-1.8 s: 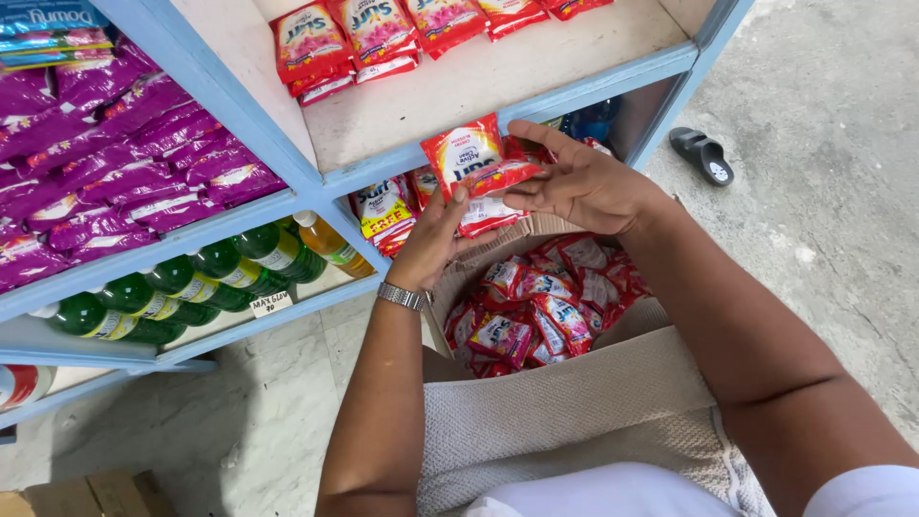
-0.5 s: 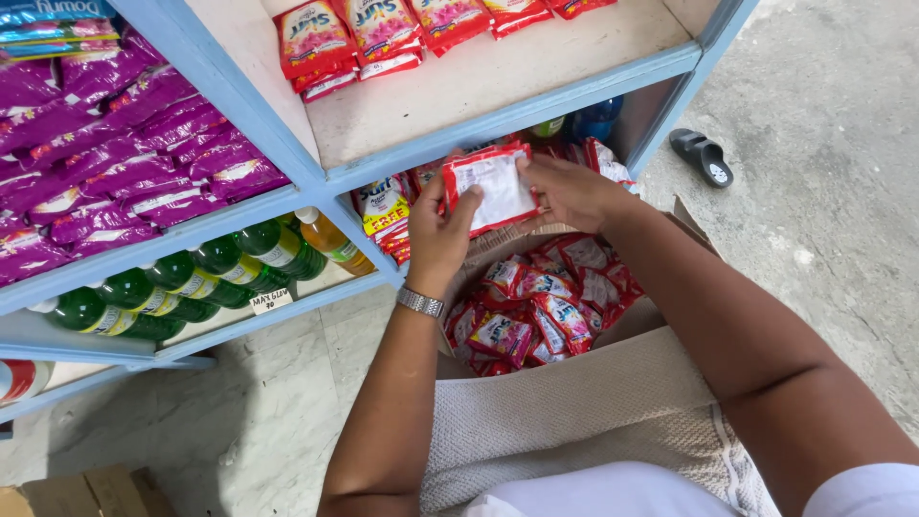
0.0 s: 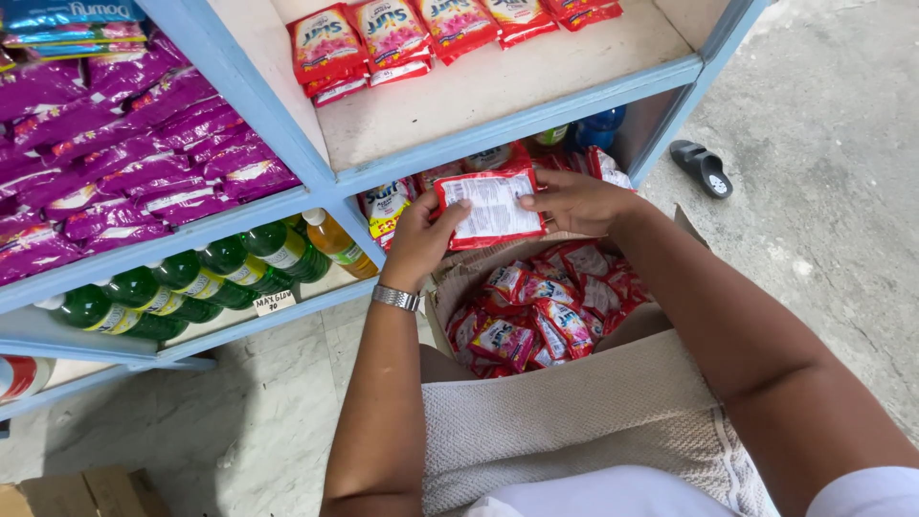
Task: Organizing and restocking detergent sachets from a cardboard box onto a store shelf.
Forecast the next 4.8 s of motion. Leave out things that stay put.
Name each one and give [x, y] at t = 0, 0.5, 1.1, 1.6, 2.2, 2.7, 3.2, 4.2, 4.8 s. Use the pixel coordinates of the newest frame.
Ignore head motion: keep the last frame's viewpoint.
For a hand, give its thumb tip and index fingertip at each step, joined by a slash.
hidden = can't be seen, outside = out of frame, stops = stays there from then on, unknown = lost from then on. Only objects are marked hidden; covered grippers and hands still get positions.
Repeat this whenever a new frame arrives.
red Surf detergent sachet strip: [490, 207] [512, 194] [465, 199] [427, 139] [371, 81] [384, 106] [343, 108] [345, 116] [349, 109]
left hand: [466, 204]/[469, 198] [445, 181]/[492, 230] [451, 186]/[449, 170] [419, 116]/[409, 109] [342, 68]/[323, 34] [365, 95]/[322, 51] [391, 133]/[358, 89] [407, 151]/[398, 135] [407, 152]/[397, 130]
right hand: [524, 199]/[504, 182] [521, 212]/[520, 175] [501, 215]/[509, 153] [460, 158]/[467, 114] [392, 109]/[395, 75] [394, 114]/[390, 94] [385, 108]/[367, 93] [359, 78]/[374, 67] [376, 64]/[391, 49]

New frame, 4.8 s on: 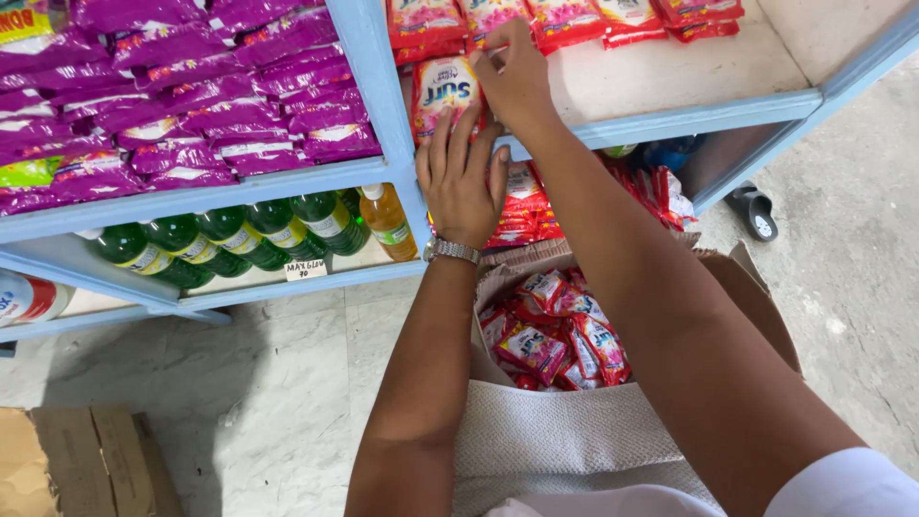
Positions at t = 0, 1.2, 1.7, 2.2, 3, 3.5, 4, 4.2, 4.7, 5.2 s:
red Surf detergent sachet strip: [447, 95] [449, 102] [483, 100] stops
red Surf detergent sachet strip: hidden hidden hidden hidden hidden hidden hidden [600, 316] [612, 299] [646, 228]
left hand: [500, 149]/[495, 125] [495, 158]/[478, 120] [627, 209]/[636, 192] [628, 239]/[637, 221] [620, 236]/[628, 218] [619, 233]/[628, 213] [614, 221]/[620, 203] [606, 216]/[612, 198] [600, 218]/[608, 200] [606, 256]/[607, 195]
right hand: [475, 55]/[493, 42] [493, 131]/[489, 94] [619, 286]/[608, 276] [632, 318]/[604, 294] [646, 293]/[632, 266] [563, 284]/[546, 268] [580, 310]/[571, 293] [605, 318]/[606, 306] [603, 295]/[612, 289] [637, 184]/[630, 193]

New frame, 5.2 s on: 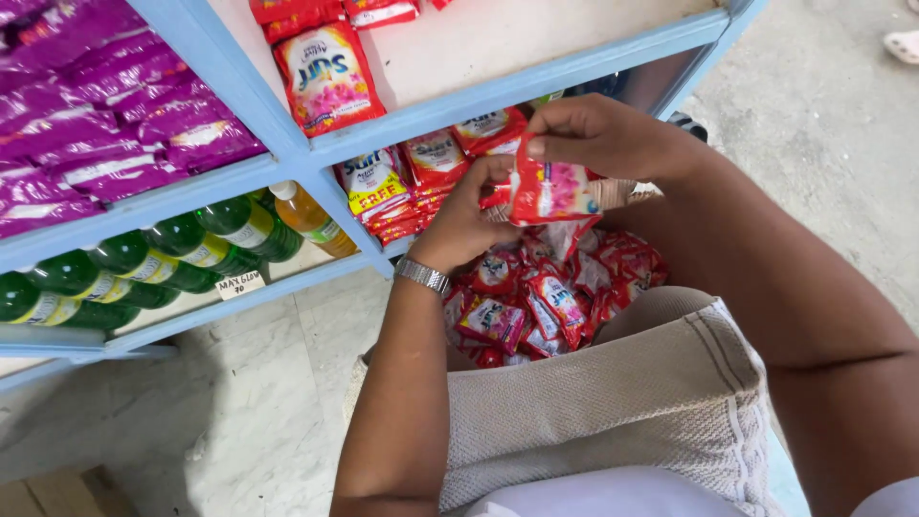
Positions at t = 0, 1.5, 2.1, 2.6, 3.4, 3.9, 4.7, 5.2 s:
red Surf detergent sachet strip: [553, 194] [491, 177] [498, 201] [552, 167] [517, 171] [480, 174] [503, 192] [500, 210]
left hand: [521, 229]/[511, 162] [469, 158]/[460, 120] [490, 166]/[480, 153] [542, 264]/[546, 222] [438, 133]/[519, 145] [474, 145]/[487, 137] [453, 163]/[501, 152] [460, 183]/[498, 168]
right hand: [535, 148]/[532, 158] [524, 143]/[520, 126] [506, 181]/[494, 171] [579, 96]/[572, 97] [535, 213]/[515, 197] [522, 268]/[504, 241] [506, 192]/[504, 143] [504, 203]/[505, 156]

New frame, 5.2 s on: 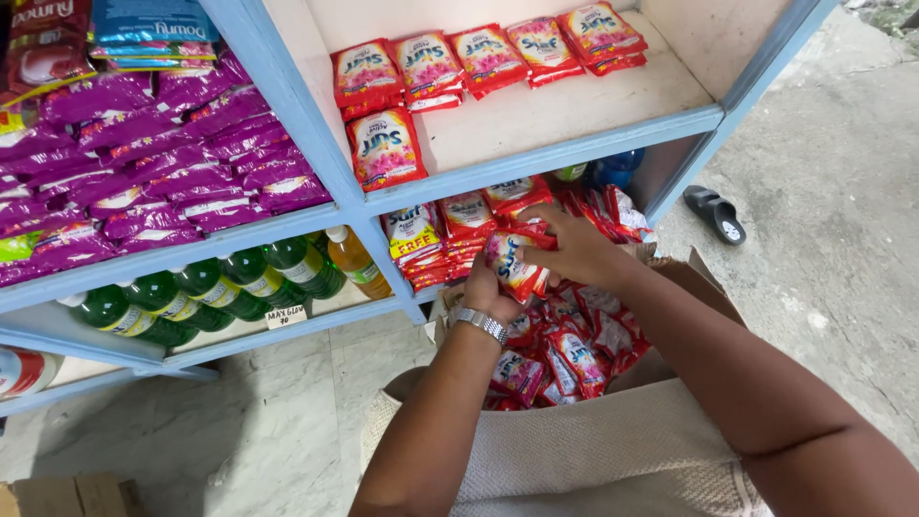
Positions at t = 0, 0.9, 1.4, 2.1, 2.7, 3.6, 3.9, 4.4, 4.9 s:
red Surf detergent sachet strip: [517, 264] [516, 202] [444, 112] [454, 131] stops
red Surf detergent sachet strip: [579, 360] [579, 360] [579, 360] [579, 360] [579, 360] [579, 360] [579, 360] [579, 360] [557, 323]
left hand: [485, 241]/[519, 230] [464, 191]/[478, 184] [411, 73]/[390, 56] [442, 119]/[438, 103] [450, 129]/[435, 100] [449, 193]/[422, 173] [446, 206]/[437, 184] [479, 215]/[480, 199] [502, 252]/[504, 231]
right hand: [519, 257]/[522, 219] [551, 209]/[535, 192] [459, 123]/[462, 96] [459, 147]/[460, 100] [473, 164]/[461, 97] unknown

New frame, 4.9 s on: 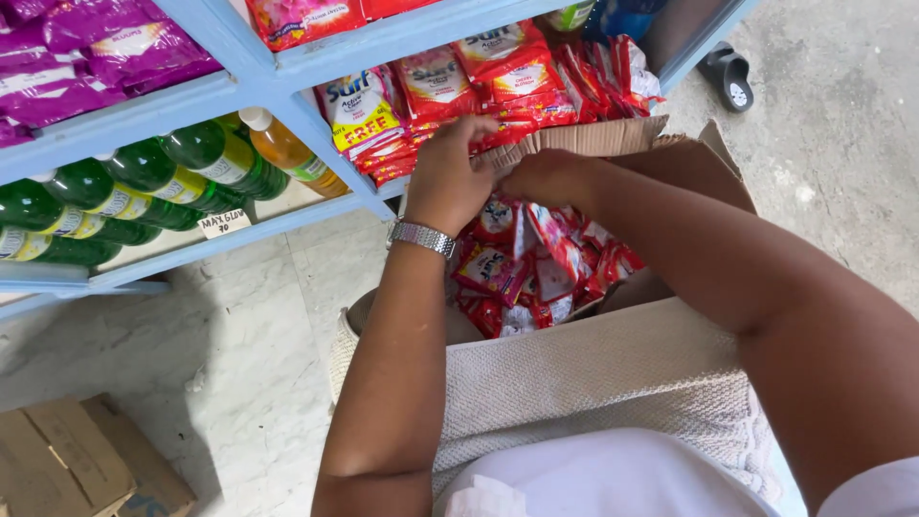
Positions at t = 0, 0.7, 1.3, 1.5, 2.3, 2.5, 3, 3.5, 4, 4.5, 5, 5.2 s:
red Surf detergent sachet strip: [553, 234] [529, 151] [515, 165] [544, 158] [540, 131] [532, 139] [541, 139] [532, 152] [590, 86] [583, 131] [508, 147] [461, 127]
left hand: [489, 150]/[490, 120] [482, 130]/[482, 109] [421, 98]/[428, 48] [424, 93]/[420, 53] [445, 88]/[434, 57] [446, 88]/[434, 46] [464, 91]/[457, 81] [454, 86]/[450, 75] [526, 187]/[526, 133] [536, 148]/[573, 140] [426, 78]/[485, 64] [419, 79]/[443, 64]
right hand: [517, 195]/[515, 193] [505, 159]/[500, 100] [523, 88]/[514, 87] [542, 66]/[531, 64] [547, 51]/[542, 45] [544, 56]/[539, 52] [535, 80]/[546, 41] [504, 126]/[490, 76] outside/[583, 14] [573, 25]/[574, 14] [530, 189]/[499, 168] [516, 199]/[497, 117]

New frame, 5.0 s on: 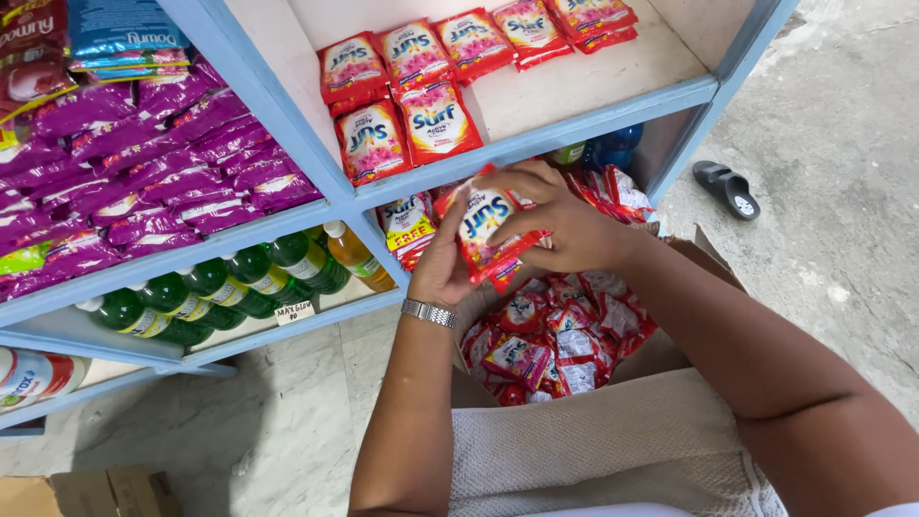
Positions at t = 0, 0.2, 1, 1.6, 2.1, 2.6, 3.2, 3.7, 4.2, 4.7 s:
red Surf detergent sachet strip: [491, 225] [463, 216] [477, 217] [506, 85] [509, 67] [519, 85] [526, 81] [513, 98] stops
left hand: [447, 191]/[489, 181] [443, 192]/[461, 182] [425, 184]/[453, 176] [470, 65]/[473, 69] [476, 53]/[455, 31] [479, 77]/[472, 59] [530, 107]/[503, 71] [504, 114]/[467, 69] [526, 171]/[520, 123] [536, 222]/[554, 192]
right hand: [521, 260]/[496, 245] [511, 267]/[493, 212] [503, 220]/[490, 196] [539, 131]/[530, 102] [521, 102]/[527, 55] [545, 108]/[535, 72] [541, 122]/[542, 80] [551, 97]/[556, 86] [584, 255]/[577, 247] [615, 311]/[601, 275]

